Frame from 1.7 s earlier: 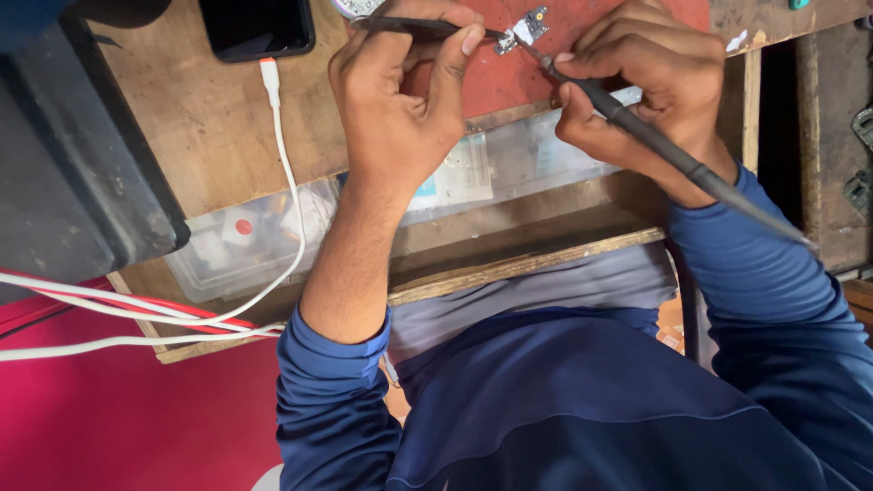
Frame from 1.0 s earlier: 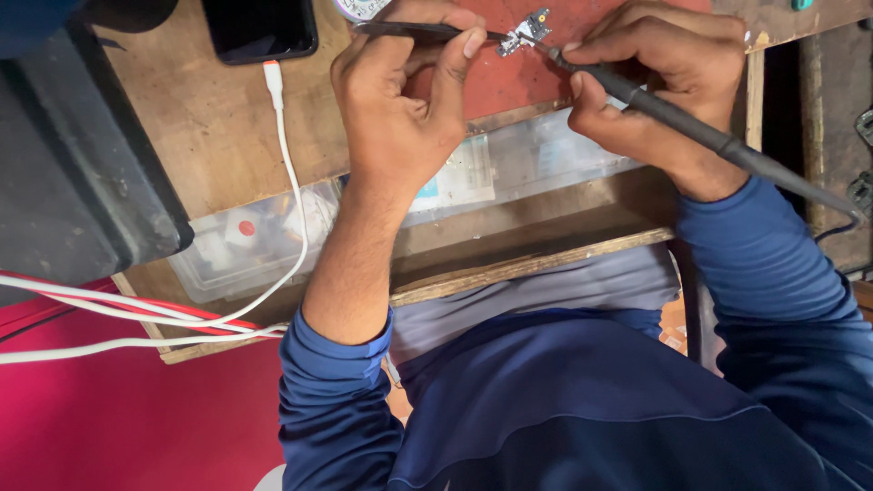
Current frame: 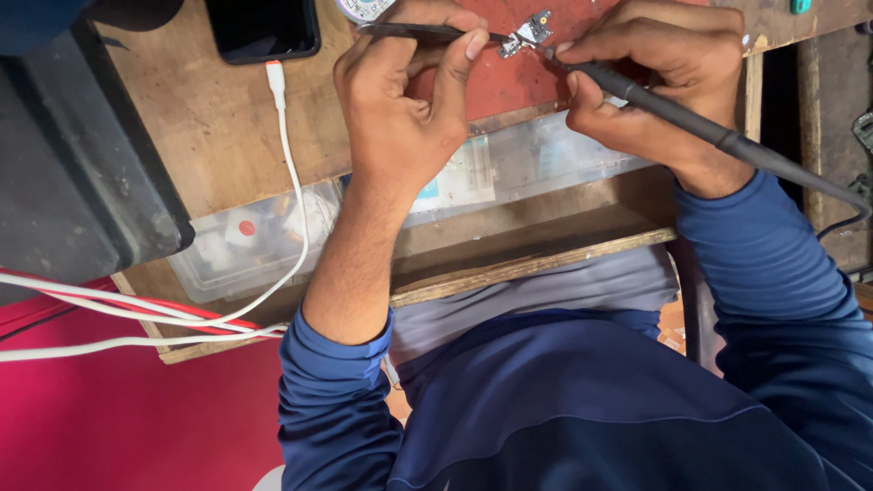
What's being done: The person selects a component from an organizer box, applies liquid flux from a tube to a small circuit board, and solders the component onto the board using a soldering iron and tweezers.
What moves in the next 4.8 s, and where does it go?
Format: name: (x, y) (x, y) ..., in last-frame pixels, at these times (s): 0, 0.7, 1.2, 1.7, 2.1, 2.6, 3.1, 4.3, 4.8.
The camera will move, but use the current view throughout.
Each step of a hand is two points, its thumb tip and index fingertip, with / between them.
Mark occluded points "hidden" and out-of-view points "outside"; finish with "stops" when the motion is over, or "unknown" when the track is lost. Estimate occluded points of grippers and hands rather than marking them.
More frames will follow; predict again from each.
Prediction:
black soldering iron: (686, 120) (697, 109) (697, 104) (706, 96) (701, 99) (697, 103) (696, 103) (697, 116) (689, 125)

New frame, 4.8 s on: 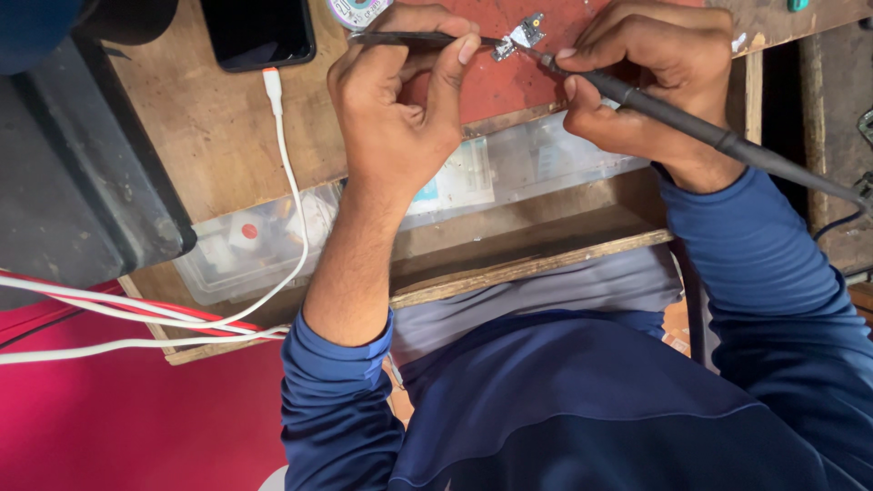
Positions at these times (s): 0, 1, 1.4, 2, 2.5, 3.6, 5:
black soldering iron: (685, 123) (689, 111) (686, 109) (684, 112) (689, 114) hidden (733, 95)
right hand: (573, 75)/(578, 62) (572, 65)/(579, 52) (571, 63)/(578, 56) (571, 69)/(574, 51) (572, 68)/(577, 54) outside (622, 49)/(621, 47)

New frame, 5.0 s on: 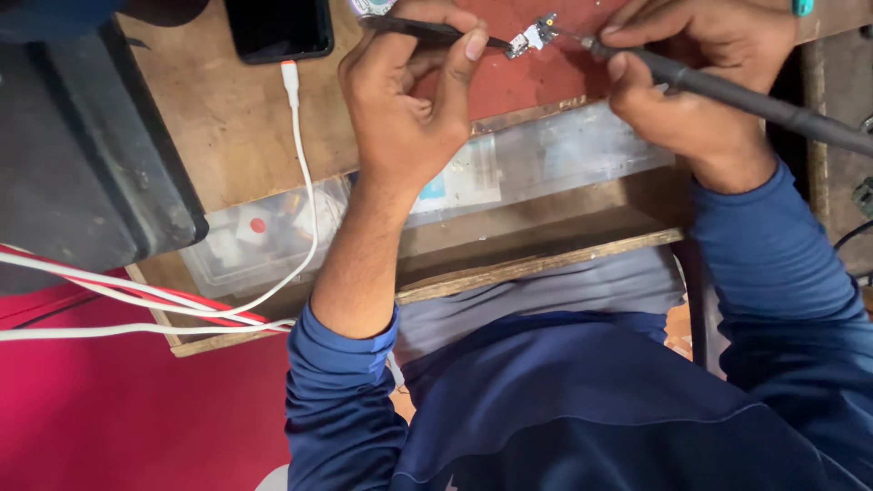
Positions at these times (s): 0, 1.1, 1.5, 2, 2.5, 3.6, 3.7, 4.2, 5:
black soldering iron: (734, 95) (641, 161) (652, 154) (650, 156) (651, 158) (646, 155) (645, 158) (656, 157) (654, 156)
right hand: (627, 50)/(625, 48) (570, 91)/(582, 80) stops

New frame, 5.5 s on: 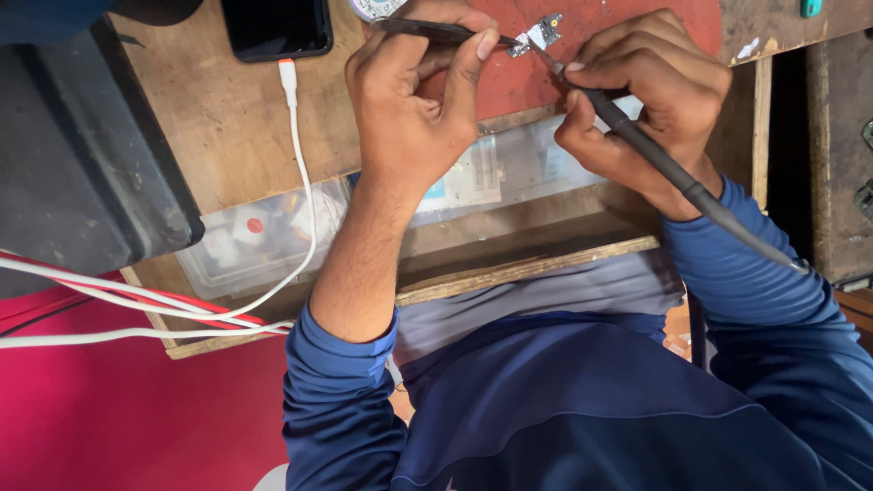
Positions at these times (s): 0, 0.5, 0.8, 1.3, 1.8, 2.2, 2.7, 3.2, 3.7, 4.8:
black soldering iron: (657, 157) (659, 143) (662, 138) (657, 136) (664, 135) (668, 140) (684, 133) (694, 127) (692, 133) (685, 133)
right hand: (575, 89)/(587, 78) (574, 87)/(584, 72) (576, 80)/(587, 67) (574, 81)/(579, 65) (578, 79)/(585, 64) (577, 80)/(584, 67) (578, 80)/(582, 63) (587, 71)/(591, 54) (585, 80)/(591, 64) (585, 77)/(589, 64)

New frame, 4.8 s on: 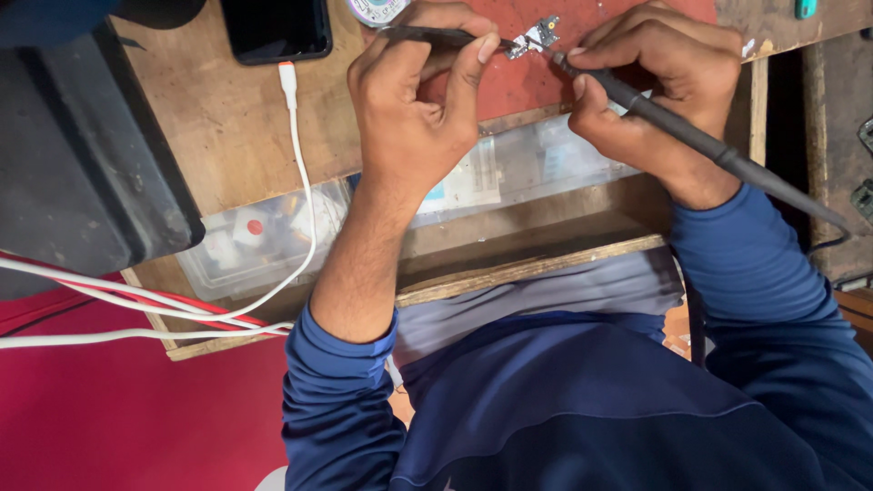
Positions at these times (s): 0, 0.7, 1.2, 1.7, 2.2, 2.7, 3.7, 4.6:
black soldering iron: (685, 132) (683, 132) (694, 127) (610, 110) (635, 109) (635, 119) (636, 121) (675, 128)
dark metal tweezers: (446, 37) (446, 38) (446, 36) (428, 31) (426, 33) (464, 70) (476, 69) (465, 79)
small circuit board with white label: (535, 38) (536, 41) (536, 39) (532, 40) (544, 43) (548, 58) (546, 67) (557, 65)
left hand: (488, 34)/(479, 27) (486, 38)/(481, 30) (487, 35)/(479, 31) (473, 31)/(464, 21) (472, 44)/(467, 27) (528, 78)/(520, 36) (528, 70)/(520, 48) (523, 70)/(511, 69)
right hand: (585, 77)/(589, 64) (576, 78)/(585, 62) (591, 67)/(593, 56) (574, 53)/(567, 17) (560, 49)/(581, 39) (570, 73)/(587, 47) (551, 86)/(573, 51) (570, 92)/(589, 42)

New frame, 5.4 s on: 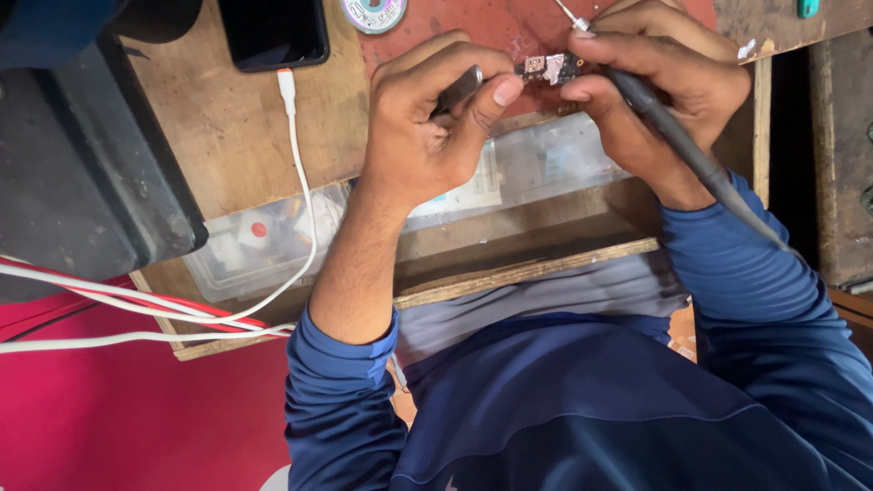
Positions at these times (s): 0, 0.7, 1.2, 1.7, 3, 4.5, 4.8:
black soldering iron: (668, 127) (696, 106) (616, 100) (715, 115) (710, 132) (720, 126) (722, 119)
dark metal tweezers: (457, 90) (396, 22) (421, 19) (455, 39) (473, 65) (483, 77) (480, 78)
small circuit board with white label: (550, 68) (563, 44) (535, 29) stops
left hand: (518, 80)/(507, 75) (401, 35)/(430, 34) (431, 33)/(427, 28) (495, 44)/(488, 32) (511, 54)/(506, 53) stops
right hand: (564, 96)/(583, 47) (592, 38)/(574, 26) (536, 51)/(552, 30) (650, 44)/(648, 28) (605, 71)/(628, 65) (607, 71)/(617, 58) (608, 68)/(621, 55)

